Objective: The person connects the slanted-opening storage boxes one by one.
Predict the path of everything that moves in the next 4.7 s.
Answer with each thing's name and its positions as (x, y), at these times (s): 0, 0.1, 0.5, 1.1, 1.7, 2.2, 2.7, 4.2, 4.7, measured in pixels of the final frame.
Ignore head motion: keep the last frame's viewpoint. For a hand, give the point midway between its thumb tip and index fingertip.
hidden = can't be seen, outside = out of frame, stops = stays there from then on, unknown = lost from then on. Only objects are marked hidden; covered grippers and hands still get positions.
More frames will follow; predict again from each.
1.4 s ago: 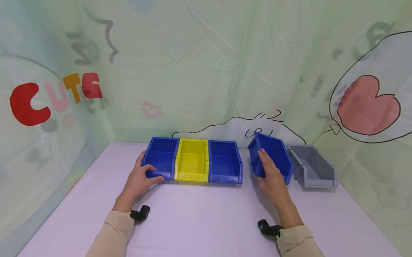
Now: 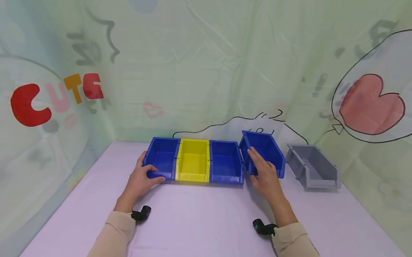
blue storage bin: (263, 153) (263, 153) (262, 153) (261, 154) (261, 154) (261, 155) (261, 155) (260, 159) (259, 161)

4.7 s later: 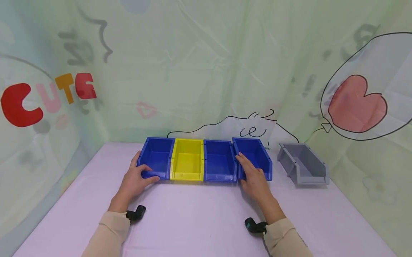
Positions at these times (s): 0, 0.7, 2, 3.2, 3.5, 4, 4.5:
right hand: (249, 168) (249, 168) (249, 171) (247, 170) (246, 169) (249, 163) (260, 158)

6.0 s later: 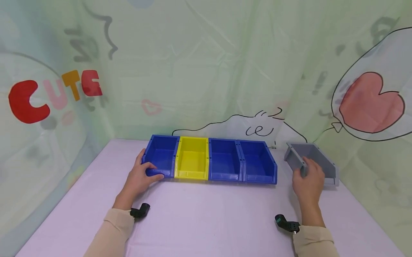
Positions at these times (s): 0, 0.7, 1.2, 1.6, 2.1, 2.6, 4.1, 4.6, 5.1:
gray storage bin: (312, 165) (309, 166) (308, 168) (307, 167) (305, 164) (302, 156) (294, 153) stops
right hand: (311, 163) (304, 170) (301, 173) (300, 171) (299, 168) (296, 161) (292, 157) stops

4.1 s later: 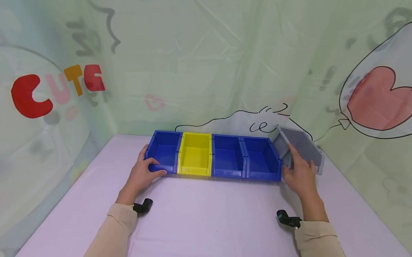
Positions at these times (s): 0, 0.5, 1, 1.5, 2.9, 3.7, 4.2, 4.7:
gray storage bin: (299, 151) (299, 151) (299, 151) (298, 152) (297, 153) (295, 158) stops
right hand: (297, 155) (296, 155) (296, 156) (293, 158) (289, 165) (286, 168) stops

